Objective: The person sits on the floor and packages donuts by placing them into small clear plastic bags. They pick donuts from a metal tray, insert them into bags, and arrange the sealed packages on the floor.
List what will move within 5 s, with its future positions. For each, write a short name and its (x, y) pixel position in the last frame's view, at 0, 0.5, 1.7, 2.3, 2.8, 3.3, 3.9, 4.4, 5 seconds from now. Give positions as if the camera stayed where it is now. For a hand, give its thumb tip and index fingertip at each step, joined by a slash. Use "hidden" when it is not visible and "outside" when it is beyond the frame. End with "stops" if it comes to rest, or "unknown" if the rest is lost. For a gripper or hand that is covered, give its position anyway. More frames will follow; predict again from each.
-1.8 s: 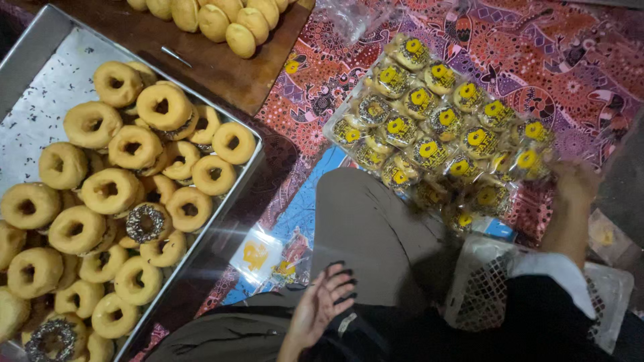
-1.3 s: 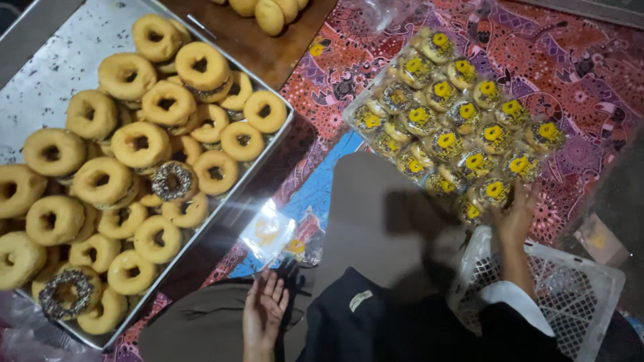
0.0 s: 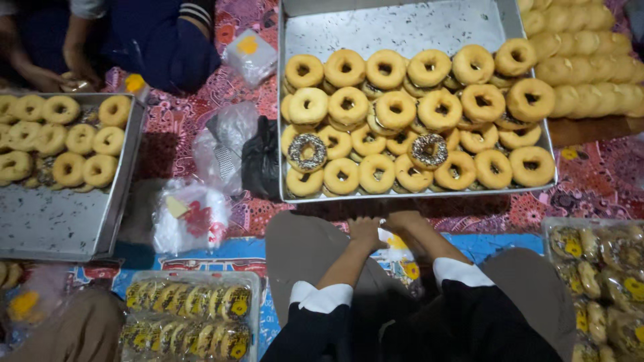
chocolate sprinkle donut: (307, 153) (307, 153) (429, 254) (433, 334) (371, 278) (428, 221) (465, 225) stops
chocolate sprinkle donut: (429, 151) (429, 151) (429, 151) (429, 151) (429, 151) (429, 151) (429, 151) (429, 151) (432, 246)
clear bag with yellow logo: (393, 239) (273, 226) (438, 243) (447, 341) (373, 281) (428, 221) (465, 225) stops
clear bag with yellow logo: hidden hidden hidden (401, 238) (401, 238) (401, 238) (396, 242) (357, 230) (421, 231)
left hand: (387, 247)/(377, 220) (258, 217)/(275, 207) (429, 248)/(414, 223) (429, 324)/(430, 319) (340, 275)/(341, 273) (383, 268)/(376, 242) (392, 249)/(378, 223) (343, 226)/(368, 222) (422, 229)/(423, 216)
right hand: (384, 228)/(391, 224) (315, 217)/(325, 181) (446, 263)/(453, 246) (463, 305)/(451, 268) (378, 261)/(371, 260) (435, 219)/(437, 217) (390, 236)/(395, 237) (415, 184)/(473, 136) (423, 264)/(487, 222)

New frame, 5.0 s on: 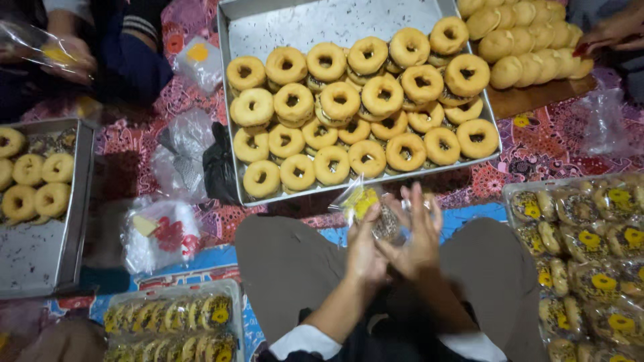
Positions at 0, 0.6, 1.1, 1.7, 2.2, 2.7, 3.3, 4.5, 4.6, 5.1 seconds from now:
chocolate sprinkle donut: (387, 223) (398, 270) (344, 268) (302, 266) (417, 199) stops
golden donut with sprinkled underside: (382, 96) (382, 96) (382, 96) (382, 96) (382, 96) (382, 96) (394, 107) (387, 276) (382, 281) (358, 306)
clear bag with yellow logo: (366, 207) (398, 267) (343, 268) (302, 268) (417, 199) stops
clear bag with yellow logo: (370, 220) (370, 220) (370, 220) (370, 220) (370, 220) (368, 215) (316, 190) (388, 276) (383, 280) (354, 301)
left hand: (370, 207)/(374, 196) (386, 240)/(401, 242) (397, 300)/(409, 282) (293, 282)/(290, 279) (365, 234)/(347, 209) (369, 228)/(340, 202) (307, 192)/(329, 185) (383, 257)/(392, 258) (381, 278)/(390, 278) (333, 272)/(358, 260)
right hand: (377, 240)/(420, 188) (421, 254)/(405, 234) (391, 314)/(379, 287) (316, 266)/(324, 271) (408, 195)/(415, 185) (359, 216)/(352, 213) (397, 127)/(399, 122) (400, 265)/(389, 249) (398, 268)/(402, 258) (351, 298)/(348, 288)

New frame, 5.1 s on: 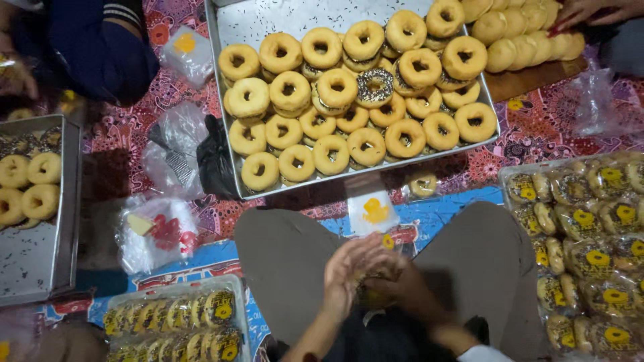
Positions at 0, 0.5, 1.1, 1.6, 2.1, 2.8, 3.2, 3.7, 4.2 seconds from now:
chocolate sprinkle donut: hidden hidden hidden (516, 251) (565, 295) outside stops
chocolate sprinkle donut: (423, 184) (423, 184) (453, 222) (485, 263) (510, 287) (551, 278) outside stops
golden donut with sprinkled underside: (376, 290) (328, 251) (428, 175) (493, 234) (515, 251) (550, 240) (549, 231) (521, 241) (542, 268)
clear bag with yellow logo: hidden hidden hidden (516, 251) (565, 295) outside stops
clear bag with yellow logo: (423, 184) (423, 184) (453, 222) (485, 263) (510, 287) (551, 278) outside stops
clear bag with yellow logo: (376, 287) (330, 251) (436, 172) (508, 231) (532, 250) (571, 239) (574, 230) (545, 241) (561, 268)
left hand: (349, 257)/(372, 243) (318, 266)/(312, 258) (410, 181)/(407, 175) (445, 236)/(453, 232) (485, 261)/(469, 245) (514, 253)/(496, 234) (512, 236)/(492, 223) (487, 246)/(474, 232) (505, 272)/(499, 255)
right hand: (366, 282)/(362, 271) (342, 246)/(340, 248) (440, 182)/(435, 172) (525, 238)/(516, 211) (561, 304)/(553, 285) (576, 274)/(577, 260) outside outside (570, 296)/(602, 285)

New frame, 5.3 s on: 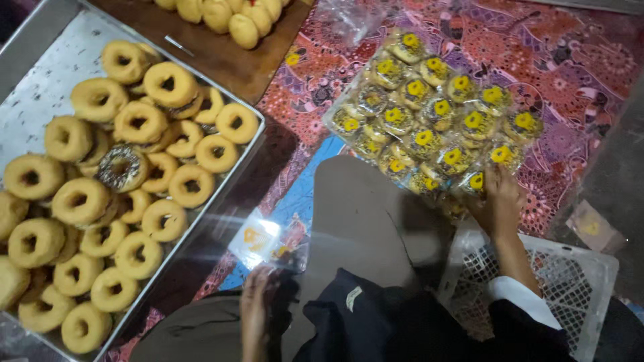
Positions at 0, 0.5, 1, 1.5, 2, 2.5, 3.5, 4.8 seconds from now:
golden donut with sprinkled underside: (80, 201) (80, 201) (80, 201) (80, 201) (146, 252) (167, 309) hidden (237, 217)
clear bag with yellow logo: (255, 238) (247, 249) (252, 256) (148, 344) (82, 328) (132, 323) hidden (237, 217)
clear bag with yellow logo: hidden hidden hidden (221, 277) (221, 277) (221, 277) (221, 277) (251, 252)
left hand: (262, 273)/(265, 262) (221, 254)/(214, 255) (252, 267)/(228, 260) (138, 345)/(171, 309) (58, 339)/(81, 306) (126, 314)/(133, 294) outside (256, 259)/(235, 254)
right hand: (461, 197)/(488, 161) (248, 242)/(247, 222) (224, 249)/(226, 243) outside (123, 247)/(122, 241) (184, 299)/(171, 279) (248, 317)/(201, 317) (256, 238)/(262, 233)

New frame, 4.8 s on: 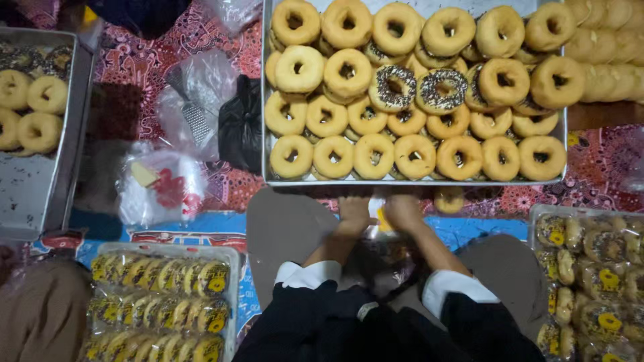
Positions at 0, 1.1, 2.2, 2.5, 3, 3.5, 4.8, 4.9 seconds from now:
golden donut with sprinkled underside: (347, 72) (379, 176) (397, 290) (399, 271) (315, 245) (431, 204) hidden hidden
pale donut with sprinkled underside: (299, 69) (299, 69) (299, 69) (299, 69) (299, 69) (299, 69) (289, 78) (295, 73)
clear bag with yellow logo: (380, 213) (297, 182) (397, 285) (399, 269) (315, 245) (431, 204) hidden hidden
clear bag with yellow logo: hidden (386, 216) (386, 216) (386, 216) (386, 216) (386, 216) (254, 211) (263, 199)
left hand: (381, 223)/(369, 200) (274, 170)/(302, 157) (394, 272)/(403, 265) (397, 335)/(402, 319) (305, 269)/(306, 266) (373, 264)/(366, 232) (231, 206)/(253, 192) (239, 195)/(260, 182)
right hand: (390, 208)/(395, 209) (401, 175)/(382, 159) (405, 280)/(401, 264) (436, 289)/(427, 257) (346, 250)/(344, 247) (442, 208)/(442, 202) (318, 89)/(303, 74) (321, 106)/(317, 91)

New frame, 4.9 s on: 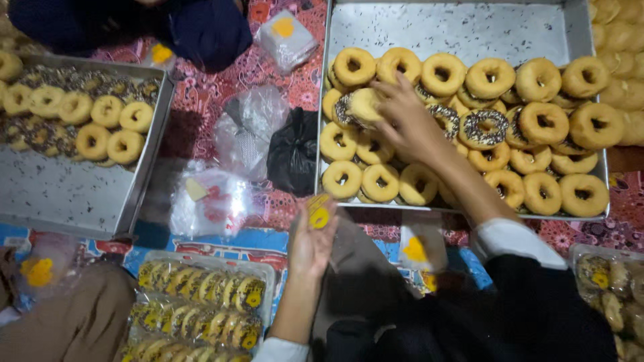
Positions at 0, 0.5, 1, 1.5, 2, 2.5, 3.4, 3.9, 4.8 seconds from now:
golden donut with sprinkled underside: hidden hidden hidden hidden hidden hidden (524, 324) outside outside
golden donut with sprinkled underside: hidden (506, 245) (506, 245) (506, 245) (506, 245) (506, 245) (539, 316) (529, 357) outside
pale donut with sprinkled underside: (366, 106) (411, 261) (435, 269) (428, 299) (421, 328) (360, 274) (504, 299) (504, 334) (510, 337)
clear bag with yellow logo: hidden hidden hidden hidden hidden hidden (524, 324) outside outside
clear bag with yellow logo: hidden (506, 245) (506, 245) (506, 245) (506, 245) (506, 245) (539, 316) (529, 357) outside
clear bag with yellow logo: (320, 213) (405, 240) (434, 261) (427, 294) (420, 327) (360, 276) (501, 298) (501, 333) (508, 337)
left hand: (300, 207)/(318, 198) (409, 227)/(414, 212) (432, 264)/(405, 230) outside/(448, 355) (410, 288)/(417, 286) (349, 289)/(344, 279) (481, 290)/(501, 292) (502, 344)/(502, 345) (511, 340)/(509, 333)
right hand: (386, 135)/(383, 122) (419, 272)/(415, 248) (460, 275)/(454, 268) (519, 323)/(524, 301) (414, 314)/(421, 294) (382, 279)/(379, 282) (569, 334)/(545, 280) outside/(595, 353) outside

